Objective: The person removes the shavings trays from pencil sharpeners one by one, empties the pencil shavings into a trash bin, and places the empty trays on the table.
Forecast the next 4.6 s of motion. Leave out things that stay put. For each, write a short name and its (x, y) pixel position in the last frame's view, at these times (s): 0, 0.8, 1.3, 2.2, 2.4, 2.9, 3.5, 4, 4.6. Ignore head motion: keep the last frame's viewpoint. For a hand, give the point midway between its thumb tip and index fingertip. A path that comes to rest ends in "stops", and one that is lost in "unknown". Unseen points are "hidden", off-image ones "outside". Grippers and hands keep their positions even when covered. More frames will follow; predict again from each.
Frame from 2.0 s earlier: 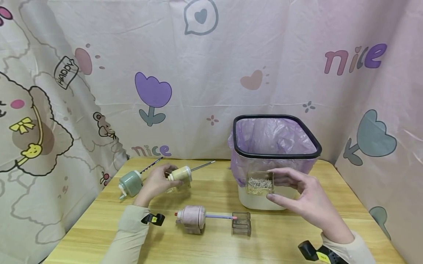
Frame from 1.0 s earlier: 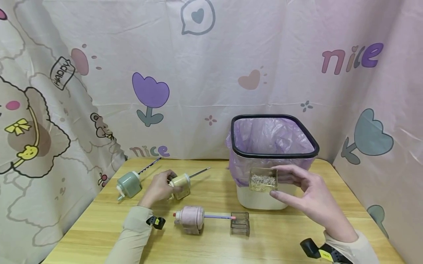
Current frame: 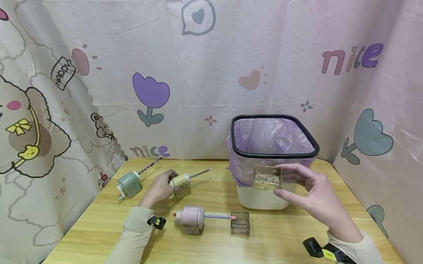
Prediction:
clear yellow shavings tray: (268, 177) (298, 165) (305, 148) (302, 130) (298, 129) (293, 129) (290, 129) (286, 130) (284, 132)
left hand: (175, 186) (198, 162) (222, 160) (233, 150) stops
right hand: (274, 181) (306, 168) (312, 150) (310, 130) (304, 129) (295, 129) (290, 130) (285, 131) (282, 132)

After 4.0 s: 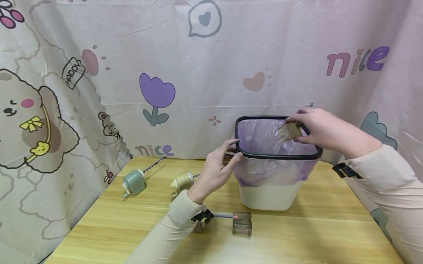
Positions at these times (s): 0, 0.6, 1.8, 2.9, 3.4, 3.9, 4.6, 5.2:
clear yellow shavings tray: (290, 131) (287, 133) (281, 131) (289, 131) (297, 132) (301, 139) (308, 148) (306, 158)
left hand: (238, 148) (237, 148) (237, 149) (237, 149) (237, 149) (236, 149) (232, 151) (227, 153)
right hand: (288, 132) (286, 133) (281, 131) (293, 134) (302, 135) (309, 145) (315, 155) (315, 166)

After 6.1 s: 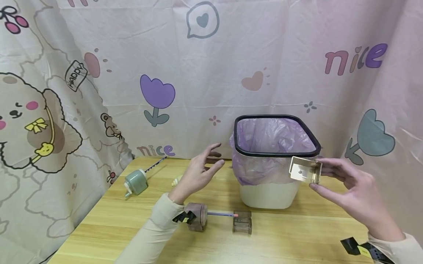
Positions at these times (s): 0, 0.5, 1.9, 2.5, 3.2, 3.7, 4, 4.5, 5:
clear yellow shavings tray: (305, 170) (300, 180) (282, 203) (281, 210) (279, 216) (279, 218) stops
left hand: (219, 153) (214, 154) (200, 159) (196, 160) (190, 161) (183, 160) (179, 160) (170, 159) (157, 160)
right hand: (314, 177) (307, 187) (285, 207) (284, 214) (282, 220) (282, 223) (282, 225) (282, 222) (284, 217)

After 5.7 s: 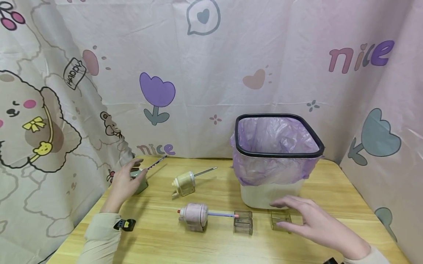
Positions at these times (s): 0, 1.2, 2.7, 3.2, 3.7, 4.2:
green pencil sharpener with blue pencil: (138, 182) (138, 182) (137, 181) (141, 182) (144, 173) (149, 167)
left hand: (138, 165) (126, 173) (131, 180) (134, 181) (137, 172) (145, 164)
right hand: (270, 218) (246, 220) (239, 224) (242, 224) stops

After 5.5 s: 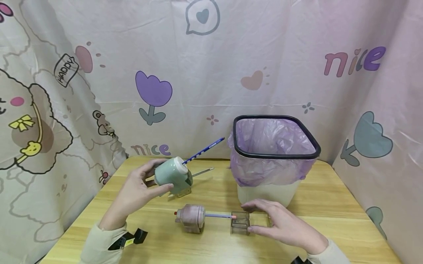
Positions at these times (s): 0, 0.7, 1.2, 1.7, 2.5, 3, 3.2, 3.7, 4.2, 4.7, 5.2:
green pencil sharpener with blue pencil: (173, 175) (195, 190) (208, 197) (215, 204) (221, 210) (221, 211) (221, 211) (221, 211) (221, 211) (219, 210) (213, 205)
clear gray-green shavings tray: (188, 180) (210, 198) (222, 206) (229, 216) hidden hidden hidden hidden hidden (233, 220) (232, 213)
left hand: (166, 175) (188, 190) (202, 197) (210, 205) (217, 212) (217, 212) (217, 212) (217, 212) (216, 212) (214, 210) (209, 206)
right hand: (241, 220) (237, 216) (234, 214) (228, 216) (224, 218) (224, 219) (225, 219) (226, 218) (226, 218) (226, 217) (229, 213)

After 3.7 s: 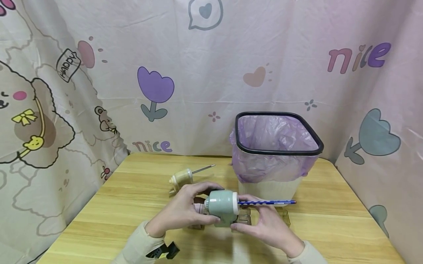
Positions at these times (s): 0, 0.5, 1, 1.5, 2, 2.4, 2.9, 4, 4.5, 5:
green pencil sharpener with blue pencil: (223, 207) (222, 207) (220, 206) (215, 201) (208, 195) (199, 186) (187, 180) (180, 181) (173, 190) (168, 196)
clear gray-green shavings tray: hidden hidden (234, 216) (234, 210) (232, 204) stops
left hand: (218, 208) (218, 208) (215, 206) (210, 202) (203, 196) (193, 188) (181, 180) (175, 181) (167, 190) (162, 198)
right hand: (227, 215) (228, 214) (228, 213) (231, 210) (234, 207) stops

